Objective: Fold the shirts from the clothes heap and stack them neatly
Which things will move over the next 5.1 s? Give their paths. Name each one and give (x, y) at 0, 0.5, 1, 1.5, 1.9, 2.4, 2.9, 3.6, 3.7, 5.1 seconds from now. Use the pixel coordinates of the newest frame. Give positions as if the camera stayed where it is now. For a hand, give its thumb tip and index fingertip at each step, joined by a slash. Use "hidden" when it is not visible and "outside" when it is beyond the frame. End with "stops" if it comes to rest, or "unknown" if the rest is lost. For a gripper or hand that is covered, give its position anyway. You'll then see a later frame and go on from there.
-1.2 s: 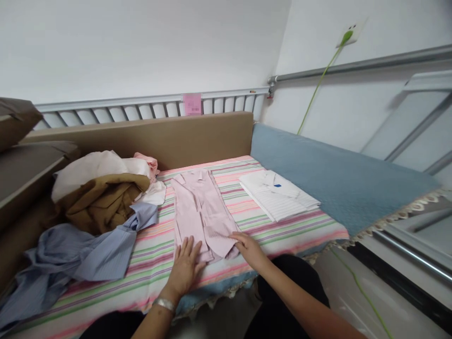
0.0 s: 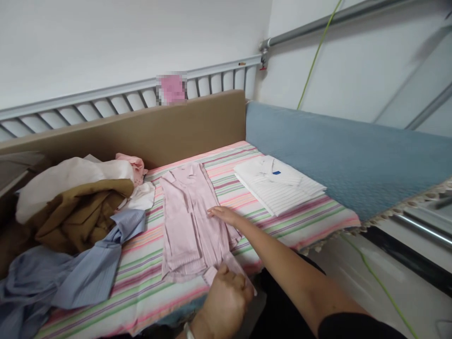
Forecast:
pink striped shirt: (195, 218) (194, 223) (196, 202) (198, 212) stops
left hand: (253, 293)/(248, 295) (248, 335)/(244, 338) (205, 215)/(214, 219) (198, 225)/(196, 224) (205, 229)/(207, 229) (206, 222)/(200, 219) (203, 225)/(199, 220) (205, 234)/(202, 230) (205, 234)/(202, 229) (207, 231)/(208, 236)
right hand: (210, 210)/(207, 216) (208, 216)/(206, 216) (223, 219)/(213, 234) (218, 228)/(215, 221) (220, 228)/(216, 221) (221, 229)/(216, 220) (219, 225)/(216, 216) stops

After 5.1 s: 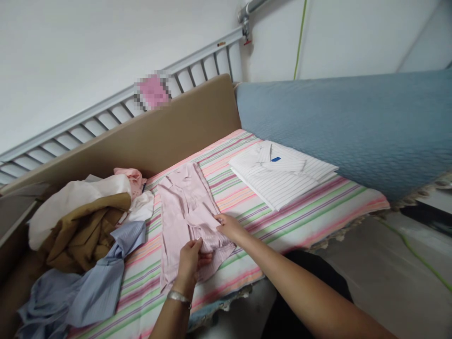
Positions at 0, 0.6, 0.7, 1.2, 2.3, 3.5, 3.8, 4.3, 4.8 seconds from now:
pink striped shirt: (192, 217) (193, 217) (193, 216) (192, 212) (192, 214) (187, 218) (183, 224) (185, 221) (186, 226)
left hand: (202, 238)/(203, 242) (199, 246)/(199, 243) (196, 241)/(200, 238) (200, 231)/(207, 227) (207, 220)/(203, 224) (197, 260)/(197, 248) (214, 251)/(220, 239) (187, 255)/(190, 236) (159, 313)/(170, 282)
right hand: (219, 229)/(213, 219) (219, 229)/(214, 219) (219, 229)/(214, 219) (220, 229)/(215, 217) (222, 229)/(215, 222) (220, 229)/(221, 232) (222, 232)/(223, 234) (223, 231)/(226, 235) (243, 255)/(219, 241)

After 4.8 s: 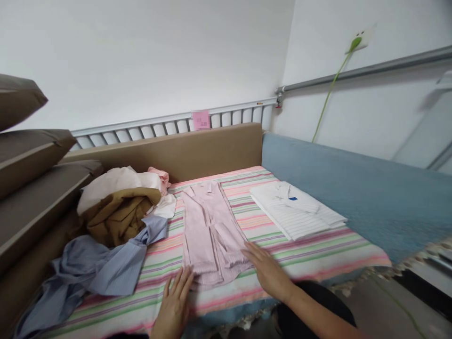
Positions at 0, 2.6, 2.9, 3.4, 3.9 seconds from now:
pink striped shirt: (213, 230) (211, 243) (211, 244) (212, 246) (202, 200)
left hand: (177, 302)/(194, 273) (184, 220)/(185, 221) (183, 222)/(183, 224) unknown
right hand: (262, 268)/(241, 250) (218, 212)/(217, 212) (220, 209)/(219, 209) (219, 212)/(220, 210) (223, 180)/(221, 179)

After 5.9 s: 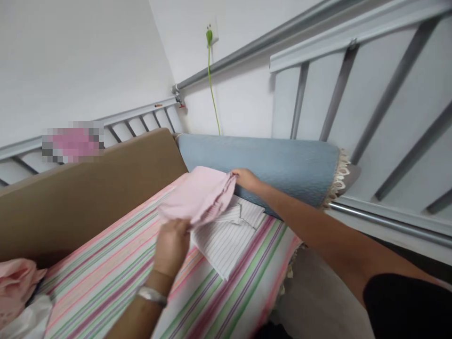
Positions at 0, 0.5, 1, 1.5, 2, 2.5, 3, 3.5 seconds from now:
pink striped shirt: (201, 196) (214, 208) (219, 216) (188, 220) (221, 218) (227, 227) (224, 227) (221, 223)
left hand: (185, 230)/(190, 225) (210, 242)/(213, 240) (220, 249)/(225, 253) (126, 199)/(127, 196) (200, 180)/(201, 182) (213, 182)/(214, 183) (186, 210)/(182, 221) (182, 213)/(178, 216)
right hand: (233, 180)/(227, 180) (249, 197)/(240, 195) (250, 188)/(243, 190) (247, 169)/(241, 170) (246, 197)/(246, 197) (251, 206)/(251, 205) (249, 206)/(251, 207) (248, 206)/(251, 209)

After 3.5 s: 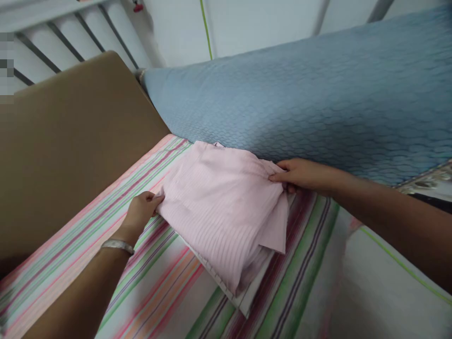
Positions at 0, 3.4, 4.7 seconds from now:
right hand: (266, 177)/(271, 181) outside unknown

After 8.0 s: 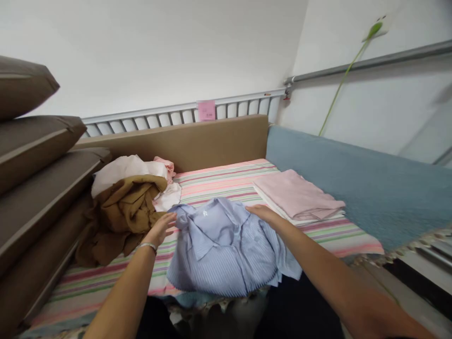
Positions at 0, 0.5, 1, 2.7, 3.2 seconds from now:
light blue striped shirt: (225, 250) (225, 254) (222, 251) (212, 226) (187, 121)
left hand: (178, 214)/(177, 215) (185, 238)/(181, 243) (179, 235)/(175, 235) (144, 164)/(142, 167) (123, 104)/(122, 111)

